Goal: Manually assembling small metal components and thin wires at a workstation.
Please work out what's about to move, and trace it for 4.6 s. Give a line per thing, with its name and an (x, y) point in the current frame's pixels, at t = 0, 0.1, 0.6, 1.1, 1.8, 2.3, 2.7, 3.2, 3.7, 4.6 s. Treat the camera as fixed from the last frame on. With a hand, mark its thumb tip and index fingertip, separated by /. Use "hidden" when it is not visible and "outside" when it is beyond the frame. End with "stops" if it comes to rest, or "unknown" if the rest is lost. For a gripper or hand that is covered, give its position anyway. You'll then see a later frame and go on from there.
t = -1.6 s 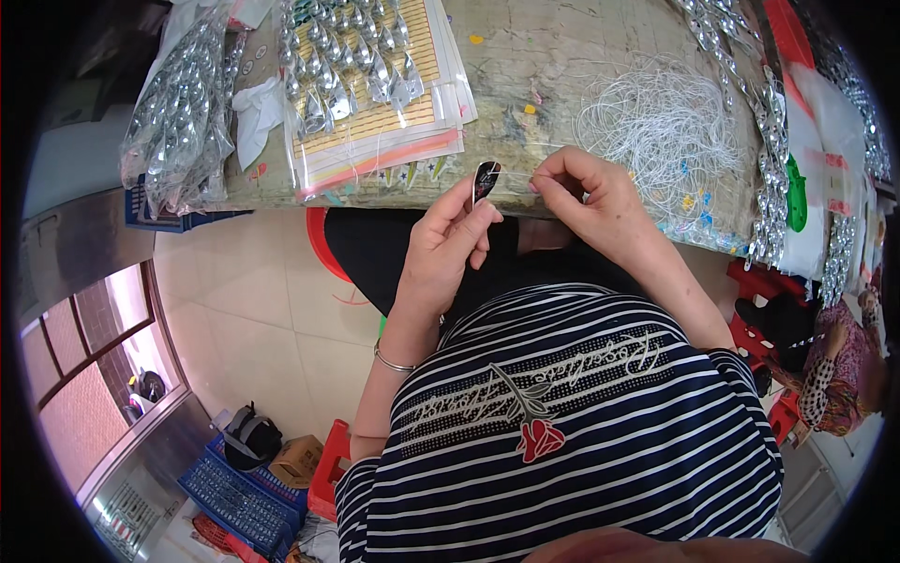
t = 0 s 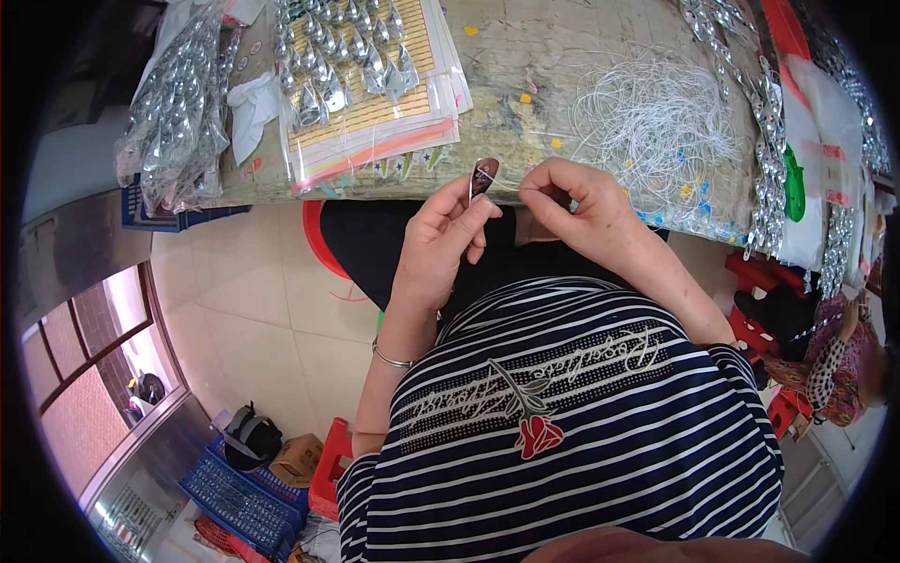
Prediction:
twisted silver metal strip: (481, 182) (481, 181) (482, 181) (482, 183) (494, 193) (493, 215) (484, 226) (472, 240) (455, 252) (376, 321)
thin white string: (506, 184) (509, 185) (514, 173) (511, 173) (502, 177) (507, 197) (508, 206) (508, 217) (499, 211) (523, 189)
left hand: (484, 205)/(485, 175) (483, 204)/(484, 176) (482, 205)/(484, 178) (484, 207)/(485, 180) (498, 221)/(493, 179) (501, 239)/(504, 196) (498, 229)/(506, 203) (466, 217)/(484, 209) (466, 216)/(480, 204) (504, 222)/(519, 221)
right hand: (527, 203)/(529, 201) (532, 196)/(534, 194) (537, 182)/(538, 183) (536, 180)/(538, 180) (517, 193)/(519, 190) (515, 186)/(511, 181) (501, 203)/(496, 204) (534, 221)/(530, 202) (608, 146)/(600, 148) (540, 154)/(535, 152)

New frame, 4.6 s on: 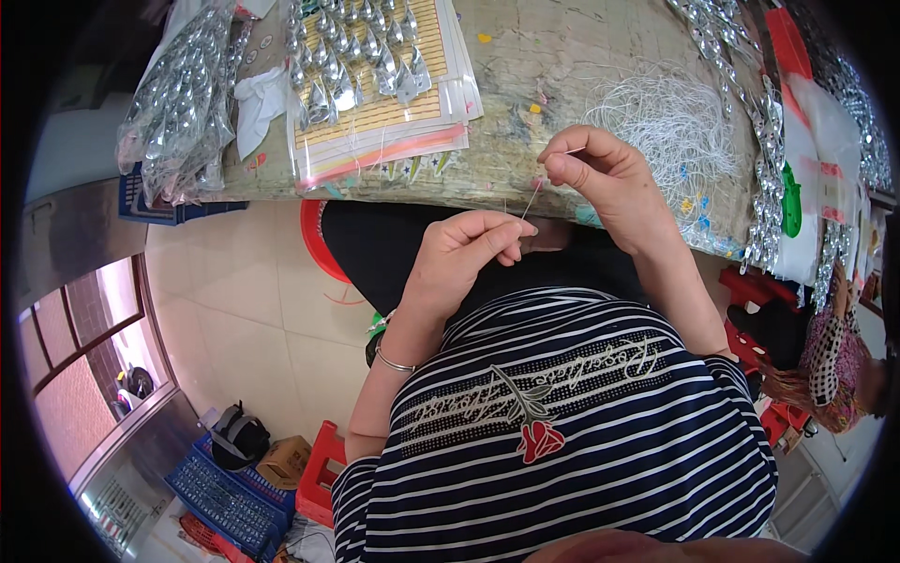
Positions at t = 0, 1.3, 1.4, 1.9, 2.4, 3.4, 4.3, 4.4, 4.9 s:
twisted silver metal strip: (380, 324) (382, 330) (382, 331) (379, 335) (382, 338) (388, 336) (395, 345) (396, 347) (408, 338)
thin white string: (533, 197) (531, 235) (533, 237) (521, 237) (521, 210) (524, 208) (530, 212) (532, 214) (543, 219)
left hand: (512, 230)/(526, 229) (517, 235)/(528, 234) (518, 237)/(527, 236) (517, 243)/(528, 238) (510, 218)/(521, 208) (510, 221)/(519, 218) (517, 230)/(525, 224) (518, 230)/(525, 225) (535, 229)/(538, 222)
right hand: (552, 164)/(547, 161) (528, 217)/(516, 209) (526, 223)/(512, 212) (518, 221)/(512, 218) (528, 198)/(518, 198) unknown

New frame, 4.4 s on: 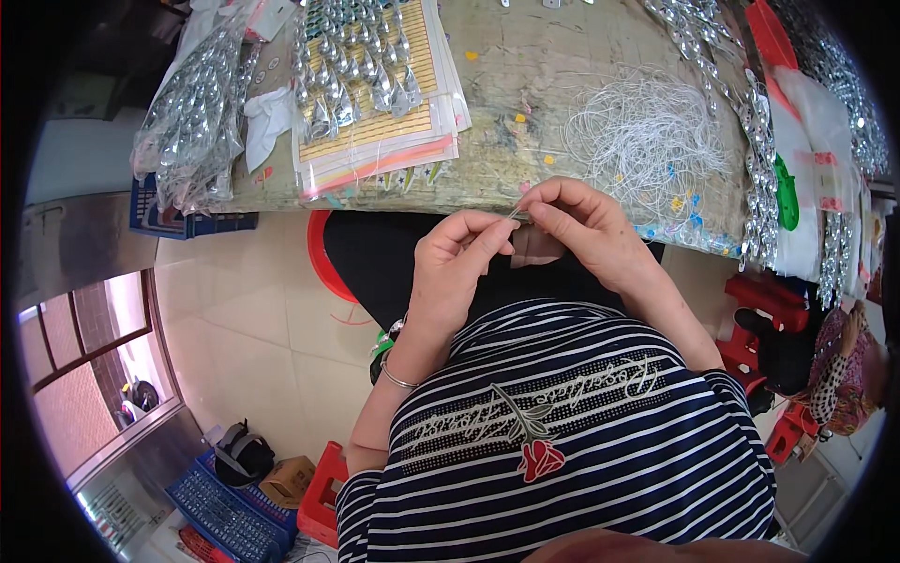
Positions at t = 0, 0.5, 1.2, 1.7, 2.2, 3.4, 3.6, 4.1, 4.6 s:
twisted silver metal strip: (385, 342) (397, 333) (384, 336) (386, 336) (388, 336) (392, 336) (397, 331) (406, 326) (406, 329)
thin white string: (515, 213) (526, 217) (512, 208) (503, 207) (514, 214) (517, 211) (522, 211) (534, 210) (535, 213)
right hand: (536, 211)/(525, 210) (540, 216)/(532, 214) (524, 213)/(519, 210) (516, 208)/(511, 207) (531, 218)/(522, 210) (530, 226)/(522, 203) (535, 217)/(530, 209) (549, 219)/(538, 205) (546, 229)/(535, 200)

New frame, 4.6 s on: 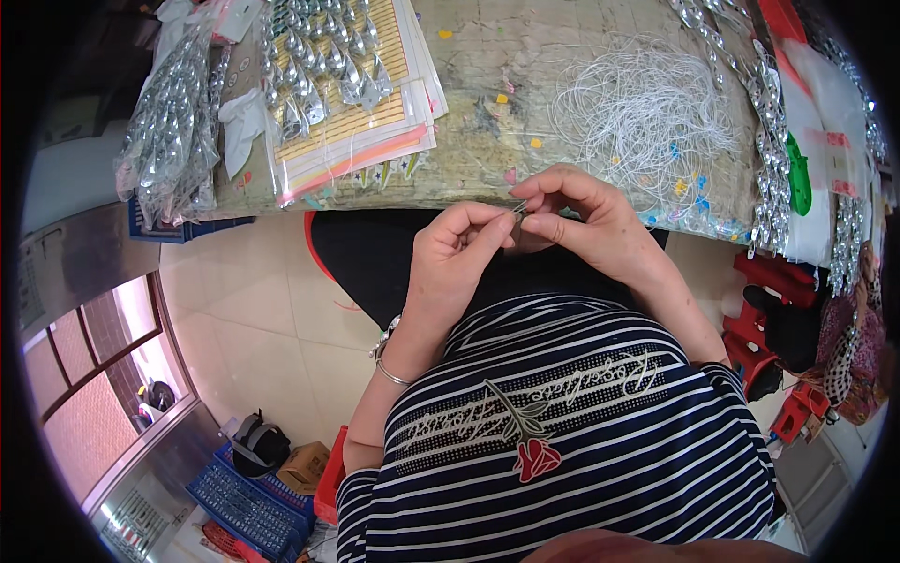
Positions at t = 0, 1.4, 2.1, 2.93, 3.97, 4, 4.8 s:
thin white string: (519, 207) (512, 208) (510, 210) (511, 206) (490, 213) (490, 212) (497, 216)
left hand: (505, 221)/(511, 214) (497, 224)/(503, 219) (498, 224)/(504, 220) (495, 226)/(502, 217) (483, 222)/(490, 213) (483, 221)/(491, 213) (491, 227)/(497, 227)
right hand: (532, 224)/(519, 191) (526, 225)/(514, 199) (526, 219)/(516, 200) (536, 199)/(535, 192) (514, 232)/(505, 221) (513, 234)/(503, 224) (505, 208)/(507, 209)

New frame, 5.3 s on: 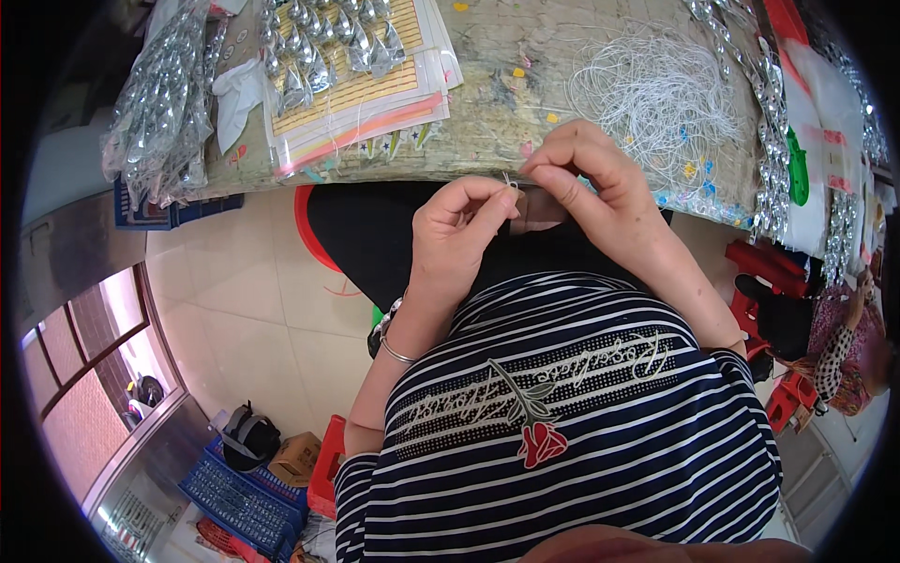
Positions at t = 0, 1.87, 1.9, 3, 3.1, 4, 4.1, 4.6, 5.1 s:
twisted silver metal strip: (387, 320) (405, 329) (406, 333) (423, 337) (423, 337) hidden hidden hidden (573, 246)
thin white string: (512, 182) (524, 202) (525, 208) (552, 239) (554, 241) (573, 240) (580, 235) (577, 243) (612, 196)
left hand: (507, 199)/(515, 196) (512, 213)/(524, 207) (515, 219)/(525, 212) (547, 256)/(551, 245) (546, 254)/(550, 243) (522, 262)/(527, 258) (524, 259)/(530, 257) (531, 271)/(541, 265) (517, 258)/(520, 258)
right hand: (542, 176)/(532, 167) (540, 202)/(532, 194) (542, 208)/(533, 199) (569, 243)/(555, 237) (568, 238)/(554, 234) (629, 190)/(621, 208) (633, 191)/(625, 208) (637, 188)/(624, 208) (708, 137)/(689, 149)

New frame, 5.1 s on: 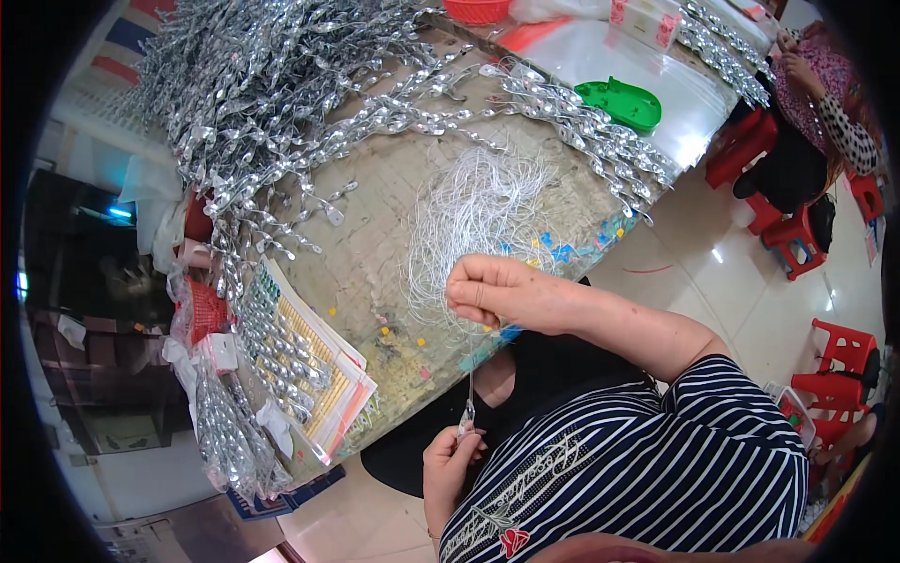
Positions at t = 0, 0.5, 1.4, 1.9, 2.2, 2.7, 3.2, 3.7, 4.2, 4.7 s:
twisted silver metal strip: (465, 422) (408, 380) (585, 125) hidden hidden hidden hidden hidden hidden hidden
twisted silver metal strip: hidden hidden hidden hidden (395, 122) (364, 160) (338, 334) (354, 441) (415, 402) (407, 394)
left hand: (474, 436)/(479, 433) (342, 358)/(357, 351) (470, 419)/(473, 405) (463, 438)/(465, 426) (459, 447)/(460, 436) unknown
right hand: (452, 293)/(458, 310) (454, 391)/(430, 352) (593, 112)/(587, 97) (484, 123)/(476, 109) (470, 123)/(467, 112) (412, 167)/(419, 161) (393, 342)/(391, 338) (406, 367)/(398, 353) (394, 271)/(393, 265) (384, 391)/(393, 390)

